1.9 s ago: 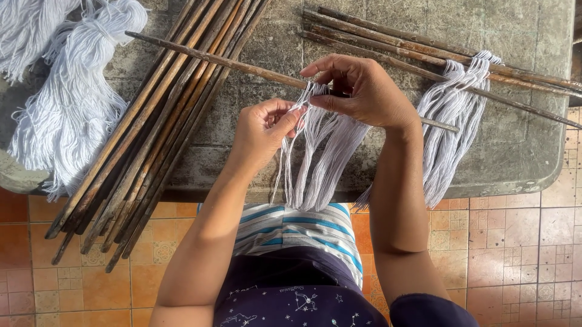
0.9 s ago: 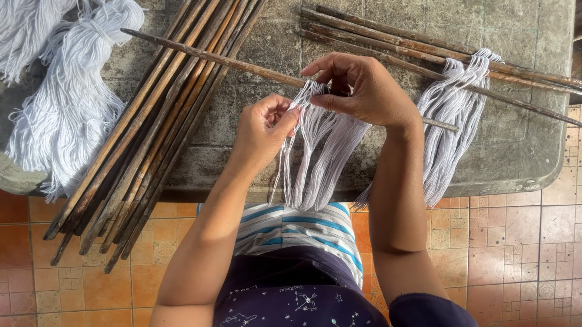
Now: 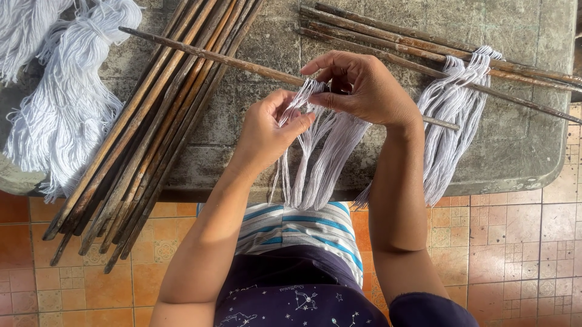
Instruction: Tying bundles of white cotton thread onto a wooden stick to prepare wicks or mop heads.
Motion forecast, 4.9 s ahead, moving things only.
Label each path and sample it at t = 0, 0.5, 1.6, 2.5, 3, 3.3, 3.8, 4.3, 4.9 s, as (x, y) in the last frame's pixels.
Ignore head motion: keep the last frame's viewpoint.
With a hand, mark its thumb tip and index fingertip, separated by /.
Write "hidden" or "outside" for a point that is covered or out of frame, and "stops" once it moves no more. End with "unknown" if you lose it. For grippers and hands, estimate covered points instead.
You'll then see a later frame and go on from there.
tapered wooden stick: (289, 79) (290, 78) (288, 79) (286, 80) (285, 80) (285, 89) (274, 99) (267, 120) (272, 112)
bundle of white cotton thread: (337, 151) (339, 151) (338, 152) (341, 152) (340, 153) (336, 158) (325, 167) (308, 181) (310, 175)
bundle of white cotton thread: (298, 142) (299, 141) (301, 142) (302, 142) (302, 142) (296, 145) (283, 150) (273, 159) (276, 153)
left hand: (309, 116)/(305, 109) (312, 115)/(306, 106) (321, 117)/(312, 112) (331, 122)/(324, 108) (334, 120)/(323, 116) (311, 115)/(311, 113) (274, 215)/(288, 229) (216, 126)/(212, 107) (174, 142)/(189, 139)
right hand: (309, 102)/(303, 76) (311, 103)/(305, 76) (311, 99)/(303, 77) (313, 97)/(306, 75) (313, 96)/(306, 73) (310, 105)/(301, 79) (304, 119)/(294, 96) (296, 129)/(286, 107) (304, 121)/(297, 100)

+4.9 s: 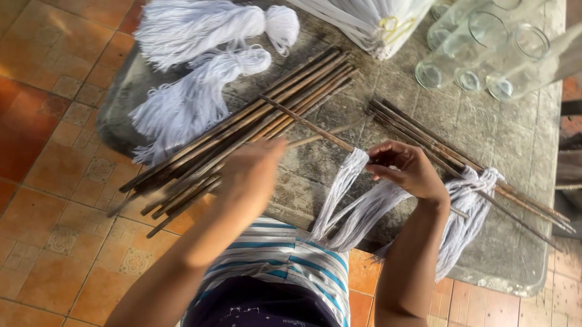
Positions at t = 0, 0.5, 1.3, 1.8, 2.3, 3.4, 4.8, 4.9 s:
tapered wooden stick: (364, 156) (370, 153) (380, 172) (447, 293) (388, 192) (431, 185) (365, 220) (387, 238)
tapered wooden stick: (241, 164) (203, 145) (313, 181) (261, 79) (388, 98) (531, 236) (486, 184) (486, 184)
bundle of white cotton thread: (368, 211) (377, 207) (379, 226) (411, 275) (371, 251) (443, 211) (382, 242) (379, 251)
bundle of white cotton thread: (336, 189) (341, 189) (347, 198) (325, 97) (500, 166) outside (475, 234) (475, 234)
left hand: (276, 154)/(282, 156) (260, 148)/(255, 140) (342, 180)/(347, 177) (333, 51)/(344, 41) (520, 131)/(551, 115) outside (343, 216)/(361, 211) (353, 226)/(376, 223)
right hand: (368, 173)/(367, 157) (374, 170)/(370, 153) (369, 178)/(367, 162) (417, 281)/(413, 258) (341, 188)/(334, 175) (518, 305)/(485, 307) (360, 228)/(364, 213) (335, 246)/(323, 242)

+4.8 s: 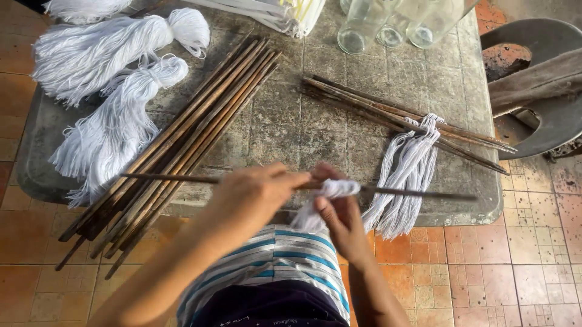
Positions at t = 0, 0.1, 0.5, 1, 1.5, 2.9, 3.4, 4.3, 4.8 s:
tapered wooden stick: (300, 185) (320, 196) (282, 132) (285, 116) (281, 112) (290, 105) stops
bundle of white cotton thread: (323, 202) (318, 210) (295, 178) (301, 169) (299, 163) (306, 165) (308, 167) stops
bundle of white cotton thread: hidden hidden hidden hidden (287, 166) (289, 151) (283, 168) stops
left hand: (288, 189)/(304, 180) (296, 195)/(317, 186) (288, 145)/(298, 137) (295, 134)/(289, 130) (301, 144)/(297, 140) (290, 183)/(295, 192) (302, 144)/(296, 145) (291, 140)/(286, 138) (294, 140)/(286, 133)
right hand: (310, 197)/(315, 182) (290, 220)/(282, 220) (314, 177)/(319, 163) (304, 132)/(301, 125) (301, 134)/(300, 120) (311, 127)/(299, 112) (292, 123)/(289, 107) (295, 126)/(294, 108) (297, 126)/(295, 108)

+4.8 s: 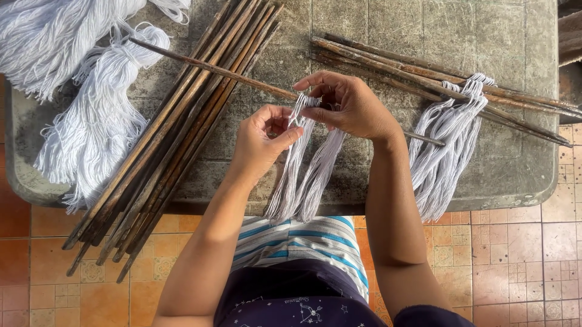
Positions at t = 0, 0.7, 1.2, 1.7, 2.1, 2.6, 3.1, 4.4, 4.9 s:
tapered wooden stick: (287, 93) (289, 94) (292, 92) (294, 90) (294, 90) (294, 92) (302, 92) (300, 99) (302, 92)
left hand: (300, 129)/(290, 120) (301, 124)/(286, 124) (316, 127)/(303, 121) (303, 126)/(293, 133) (309, 125)/(299, 125) (308, 126)/(303, 122) (313, 124)/(301, 139) (305, 124)/(303, 124) (318, 127)/(306, 132)
right hand: (303, 113)/(300, 89) (303, 118)/(301, 90) (307, 114)/(305, 88) (310, 115)/(309, 87) (310, 116)/(307, 88) (310, 116)/(307, 88) (318, 118)/(313, 85) (318, 122)/(310, 89) (321, 118)/(312, 85)

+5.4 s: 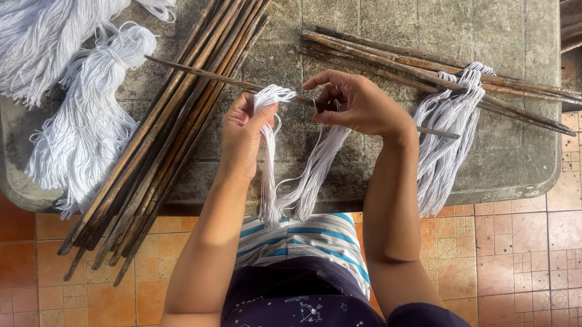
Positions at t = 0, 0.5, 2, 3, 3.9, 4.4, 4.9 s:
tapered wooden stick: (302, 99) (303, 89) (298, 101) (300, 108) (324, 118) (384, 200) (283, 294)
tapered wooden stick: hidden hidden (177, 185) (34, 222) (223, 185) (85, 167) (58, 195)
bundle of white cotton thread: (321, 166) (322, 167) (313, 175) (311, 178) (321, 197) (336, 232) outside
bundle of white cotton thread: (269, 150) (274, 150) (261, 172) (263, 174) (275, 193) (179, 149) (301, 159)
left hand: (279, 105)/(272, 111) (277, 185)/(285, 196) (223, 141)/(227, 132) (163, 172)/(149, 169) (250, 176)/(267, 157) (151, 104)/(156, 84) unknown
right hand: (311, 120)/(302, 89) (312, 109)/(297, 91) (286, 129)/(277, 110) (295, 129)/(280, 112) (301, 148)/(286, 131) (376, 239)/(361, 216) (317, 315)/(306, 295)

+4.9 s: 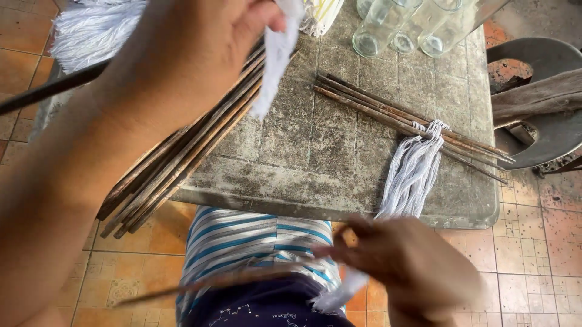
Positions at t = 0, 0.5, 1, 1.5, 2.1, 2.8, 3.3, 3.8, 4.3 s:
tapered wooden stick: (291, 265) (294, 136) (297, 140) (297, 140) (295, 140) (310, 165) (323, 139) (277, 126) (290, 122)
tapered wooden stick: (239, 98) (305, 78) (414, 130) (408, 121) (413, 120) stops
bundle of white cotton thread: (344, 291) (337, 221) (332, 172) (332, 172) (325, 181) (330, 182) (332, 183) (305, 169) (305, 168)
bundle of white cotton thread: (329, 142) (386, 164) (433, 182) (413, 174) (414, 164) stops
right hand: (334, 255)/(325, 244) (350, 194)/(358, 189) (413, 193)/(395, 196) (382, 227)/(361, 238) (350, 175)/(348, 171) (317, 188)/(313, 167) (303, 237)/(286, 245) (379, 177)/(378, 170) (329, 141)/(332, 120)

